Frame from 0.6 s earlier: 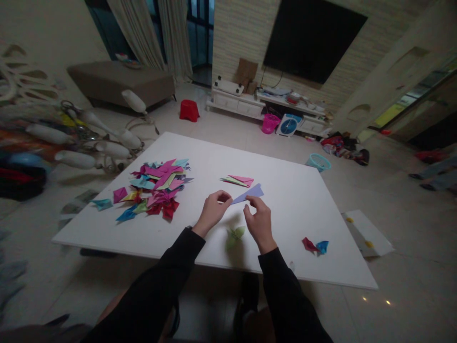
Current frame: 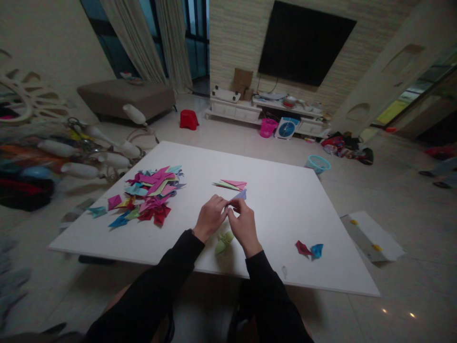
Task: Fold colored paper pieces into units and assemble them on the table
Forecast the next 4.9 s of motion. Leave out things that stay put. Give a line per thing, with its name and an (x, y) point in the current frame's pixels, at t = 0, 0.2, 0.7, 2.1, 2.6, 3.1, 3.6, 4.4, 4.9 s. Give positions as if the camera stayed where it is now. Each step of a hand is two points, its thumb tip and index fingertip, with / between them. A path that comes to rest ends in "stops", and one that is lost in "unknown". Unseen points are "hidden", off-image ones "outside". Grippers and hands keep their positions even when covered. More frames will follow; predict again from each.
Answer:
lavender paper airplane: (241, 195) (226, 189) (239, 182) (234, 184) stops
pink paper airplane: hidden hidden hidden (161, 176) (158, 174) (228, 209) (221, 205) (228, 200) (227, 192)
left hand: (227, 208)/(230, 206) (223, 193)/(226, 191) (231, 183)/(234, 181) (165, 187)/(165, 187) (157, 165)/(155, 170) (222, 197)/(220, 196) (215, 195)/(214, 193) (233, 218)/(228, 208) (230, 210)/(227, 203)
right hand: (231, 208)/(229, 204) (236, 213)/(233, 209) (232, 220)/(229, 219) (224, 227)/(221, 225) (225, 228)/(222, 227) (235, 205)/(231, 209) (226, 210)/(228, 207) (229, 207)/(233, 206) (229, 202)/(233, 201)

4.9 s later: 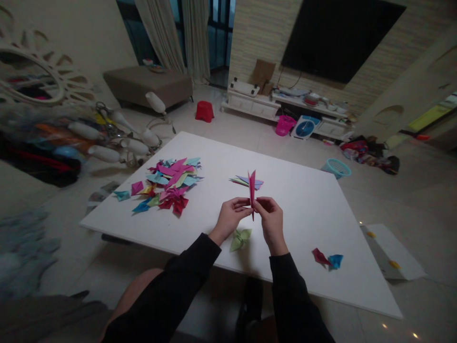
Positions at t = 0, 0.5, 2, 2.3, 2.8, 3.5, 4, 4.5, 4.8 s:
left hand: (256, 210)/(251, 202) (252, 206)/(246, 201) (252, 208)/(250, 207) (249, 209)/(249, 207) (249, 206)/(248, 204) (247, 208)/(246, 205) (255, 217)/(250, 205) (256, 214)/(252, 203) (256, 212)/(252, 201)
right hand: (254, 202)/(257, 200) (258, 204)/(261, 201) (252, 206)/(251, 209) (253, 206)/(251, 211) (260, 202)/(261, 204) (251, 205)/(252, 205) (252, 206)/(259, 203) stops

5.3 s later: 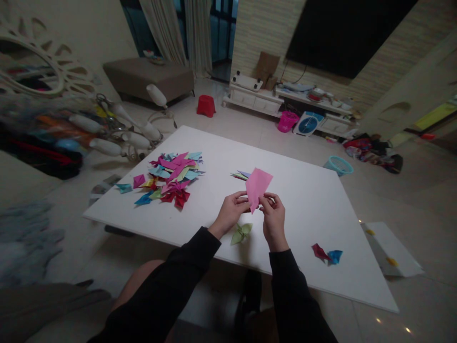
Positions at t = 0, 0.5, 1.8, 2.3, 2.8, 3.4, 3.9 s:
pink paper airplane: (257, 186) (259, 183) hidden (249, 178) stops
light blue paper airplane: (191, 174) (191, 174) (191, 174) (191, 174) (204, 174) (251, 211) (255, 192)
left hand: (256, 203)/(252, 194) (258, 203)/(254, 200) (227, 194)/(230, 192) (224, 190)/(228, 187) (213, 181)/(218, 178) (244, 221)/(246, 215) (254, 208)/(252, 202)

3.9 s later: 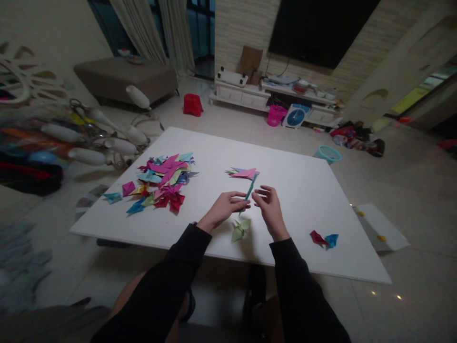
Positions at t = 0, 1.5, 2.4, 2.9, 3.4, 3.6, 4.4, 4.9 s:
light blue paper airplane: (251, 188) (252, 181) (251, 183) (254, 181) (254, 182) (253, 182) (269, 188) (265, 187)
right hand: (253, 193)/(261, 188) (253, 192)/(253, 198) (250, 195)/(250, 197) (252, 194)/(256, 194) (252, 193)/(257, 190) (252, 193)/(256, 189) (264, 191)/(267, 196) (263, 191)/(265, 196)

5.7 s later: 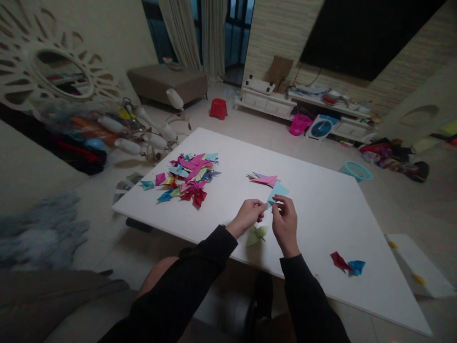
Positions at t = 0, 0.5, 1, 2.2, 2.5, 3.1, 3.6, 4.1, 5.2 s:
light blue paper airplane: (277, 193) (299, 195) (284, 198) (268, 175) stops
light green paper pinwheel: (201, 174) (201, 174) (201, 174) (201, 174) (201, 174) (199, 172) (233, 176) (258, 198) (258, 208)
left hand: (268, 204)/(267, 209) (266, 200)/(263, 201) (258, 197)/(259, 198) (255, 199)/(259, 196) (248, 196)/(256, 192) (244, 194)/(252, 189) (240, 185)/(243, 184) (242, 180)/(250, 188) (258, 204)/(254, 192)
right hand: (275, 205)/(273, 199) (291, 202)/(291, 198) (281, 197)/(284, 199) (247, 179)/(246, 179) (207, 191)/(201, 189) (199, 178)/(195, 177) (235, 173)/(242, 172) (262, 211)/(256, 210) (266, 210)/(264, 210)

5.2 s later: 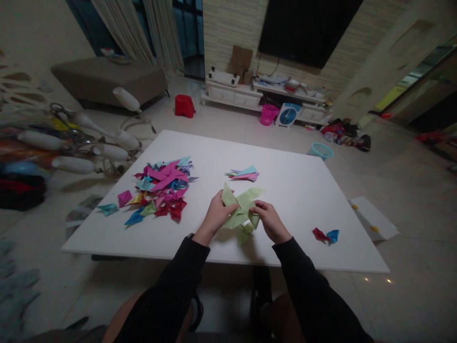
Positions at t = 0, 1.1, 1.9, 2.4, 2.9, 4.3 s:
right hand: (249, 209)/(247, 209) (247, 206)/(255, 202) (243, 212)/(241, 209) (242, 209)/(244, 211) (242, 210)/(243, 210) (251, 201)/(253, 195)

